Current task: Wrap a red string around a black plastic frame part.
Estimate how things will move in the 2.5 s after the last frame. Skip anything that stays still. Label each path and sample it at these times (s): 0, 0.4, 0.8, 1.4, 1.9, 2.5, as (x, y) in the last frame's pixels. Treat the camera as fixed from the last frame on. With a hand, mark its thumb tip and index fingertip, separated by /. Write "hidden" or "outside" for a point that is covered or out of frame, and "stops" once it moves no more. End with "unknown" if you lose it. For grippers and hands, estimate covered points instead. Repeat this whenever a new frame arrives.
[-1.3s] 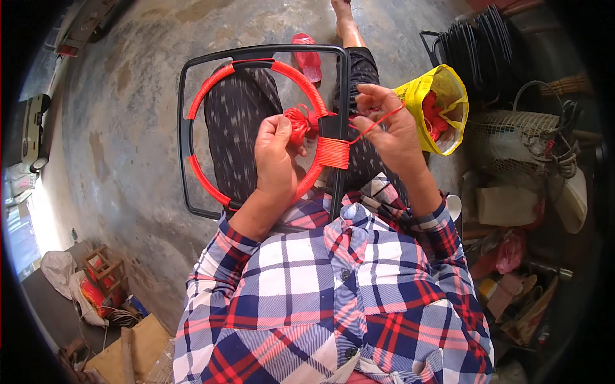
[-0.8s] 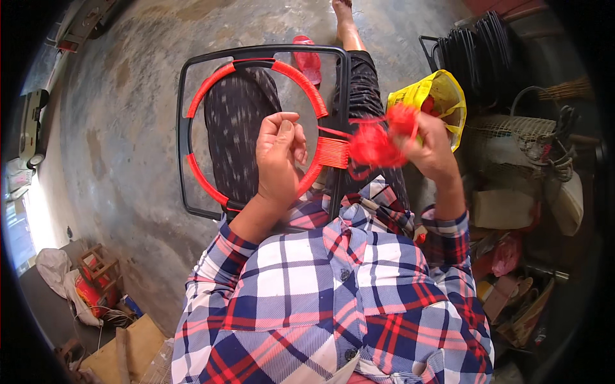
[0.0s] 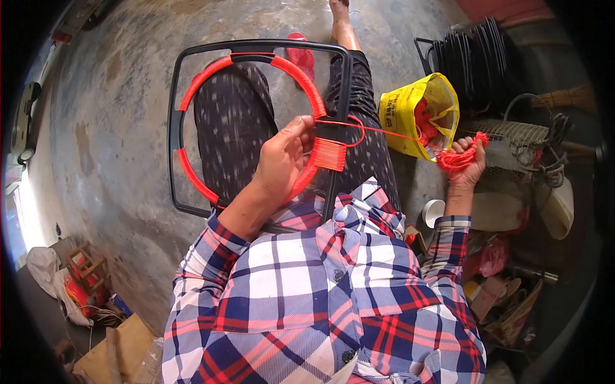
red string bundle: (461, 156) (361, 163) (407, 172) (401, 189) (319, 117) (298, 113)
left hand: (295, 117)/(322, 119) (302, 129)/(323, 117) (308, 137)/(322, 135) (310, 142)/(319, 143) (295, 122)/(304, 110) (316, 144)/(320, 124)
right hand: (475, 140)/(468, 143) (356, 158)/(344, 147) (406, 159)/(407, 163) (397, 175)/(400, 182) (344, 124)/(335, 108) (341, 144)/(338, 127)

